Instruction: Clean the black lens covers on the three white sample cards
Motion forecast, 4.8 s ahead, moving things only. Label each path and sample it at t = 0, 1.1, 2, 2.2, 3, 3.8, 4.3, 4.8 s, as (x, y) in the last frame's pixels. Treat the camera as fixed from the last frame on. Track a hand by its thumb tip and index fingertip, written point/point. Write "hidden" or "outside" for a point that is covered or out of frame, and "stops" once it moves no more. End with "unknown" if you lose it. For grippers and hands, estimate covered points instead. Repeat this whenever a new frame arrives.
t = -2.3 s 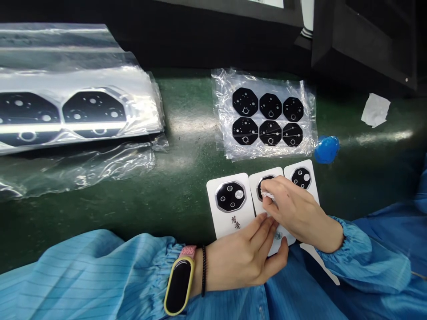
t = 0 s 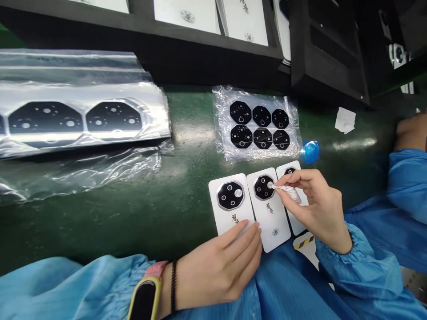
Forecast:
crumpled white cleaning wipe: (289, 192) (245, 210) (251, 203) (242, 199) hidden hidden hidden (325, 186)
left hand: (256, 263)/(263, 243) (240, 258)/(248, 238) (240, 259)/(249, 237) (239, 258)/(249, 236) (240, 260)/(249, 239) (241, 259)/(252, 241) (249, 268)/(255, 244) (259, 263)/(265, 241)
right hand: (279, 187)/(282, 184) (234, 204)/(222, 207) (234, 200)/(221, 205) (230, 197)/(218, 208) (221, 200)/(218, 210) (233, 196)/(223, 210) (237, 198)/(229, 205) (329, 193)/(332, 175)

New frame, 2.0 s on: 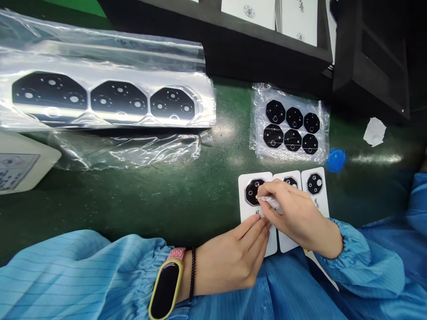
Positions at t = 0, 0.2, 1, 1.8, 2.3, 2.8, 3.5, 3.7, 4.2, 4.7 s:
white sample card with black lens cover: (258, 215) (258, 215) (258, 215) (258, 215) (258, 215) (258, 215) (258, 215) (258, 215) (255, 233) (265, 246)
white sample card with black lens cover: (291, 210) (291, 210) (291, 210) (291, 210) (291, 210) (291, 210) (291, 210) (291, 210) (285, 224) (291, 238)
white sample card with black lens cover: (317, 202) (317, 202) (317, 202) (317, 202) (317, 202) (317, 202) (317, 202) (317, 202) (315, 220) (315, 234)
crumpled white cleaning wipe: (270, 202) (262, 197) hidden hidden hidden (345, 197) stops
left hand: (263, 253)/(272, 234) (263, 252)/(271, 233) (264, 254)/(272, 236) (266, 253)/(275, 238) (276, 262)/(278, 241) (286, 259)/(290, 240) (277, 305)/(284, 285) (251, 293)/(248, 283) (288, 276)/(264, 237) (313, 299)/(276, 240)
right hand: (266, 197)/(254, 199) (262, 193)/(250, 201) (256, 194)/(249, 203) (268, 192)/(255, 204) (270, 194)/(262, 200) (356, 204)/(361, 186) (357, 273)/(351, 261) (358, 256)/(336, 254) (344, 265)/(315, 260) (340, 282)/(310, 270)

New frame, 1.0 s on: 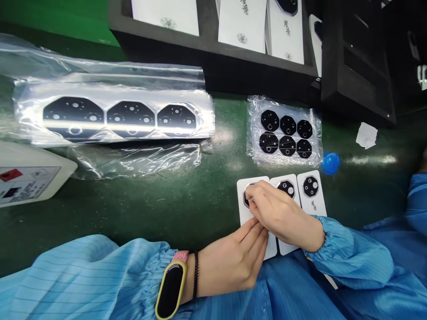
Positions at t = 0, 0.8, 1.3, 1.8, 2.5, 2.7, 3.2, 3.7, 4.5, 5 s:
white sample card with black lens cover: (254, 218) (254, 218) (254, 218) (254, 218) (254, 218) (254, 218) (254, 235) (263, 247) (279, 236) (281, 243)
white sample card with black lens cover: (288, 213) (288, 213) (288, 213) (288, 213) (288, 213) (288, 213) (284, 227) (290, 240) (318, 228) (324, 231)
white sample card with black lens cover: (314, 205) (314, 205) (314, 205) (314, 205) (314, 205) (314, 205) (313, 223) (314, 235) (364, 226) (369, 227)
left hand: (263, 256)/(271, 238) (265, 255)/(274, 240) (274, 263)/(277, 243) (284, 259)/(288, 241) (278, 307)/(283, 286) (252, 296)/(249, 287) (288, 278)/(264, 240) (311, 298)/(276, 242) (321, 276)/(327, 268) (325, 277)/(325, 274)
right hand: (253, 198)/(247, 206) (264, 195)/(253, 207) (267, 197)/(259, 203) (350, 205)/(354, 188) (355, 273)/(348, 261) (356, 257)/(335, 256) (342, 265)/(315, 262) (338, 282)/(309, 271) (345, 266)/(340, 281) (343, 259)/(340, 274)

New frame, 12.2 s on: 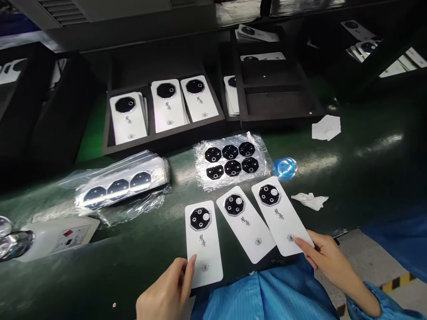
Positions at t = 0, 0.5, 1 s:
left hand: (195, 264)/(190, 275) (250, 271)/(254, 257) (284, 260)/(292, 250)
right hand: (290, 234)/(298, 252) (311, 205)/(304, 206) (290, 193)/(286, 198)

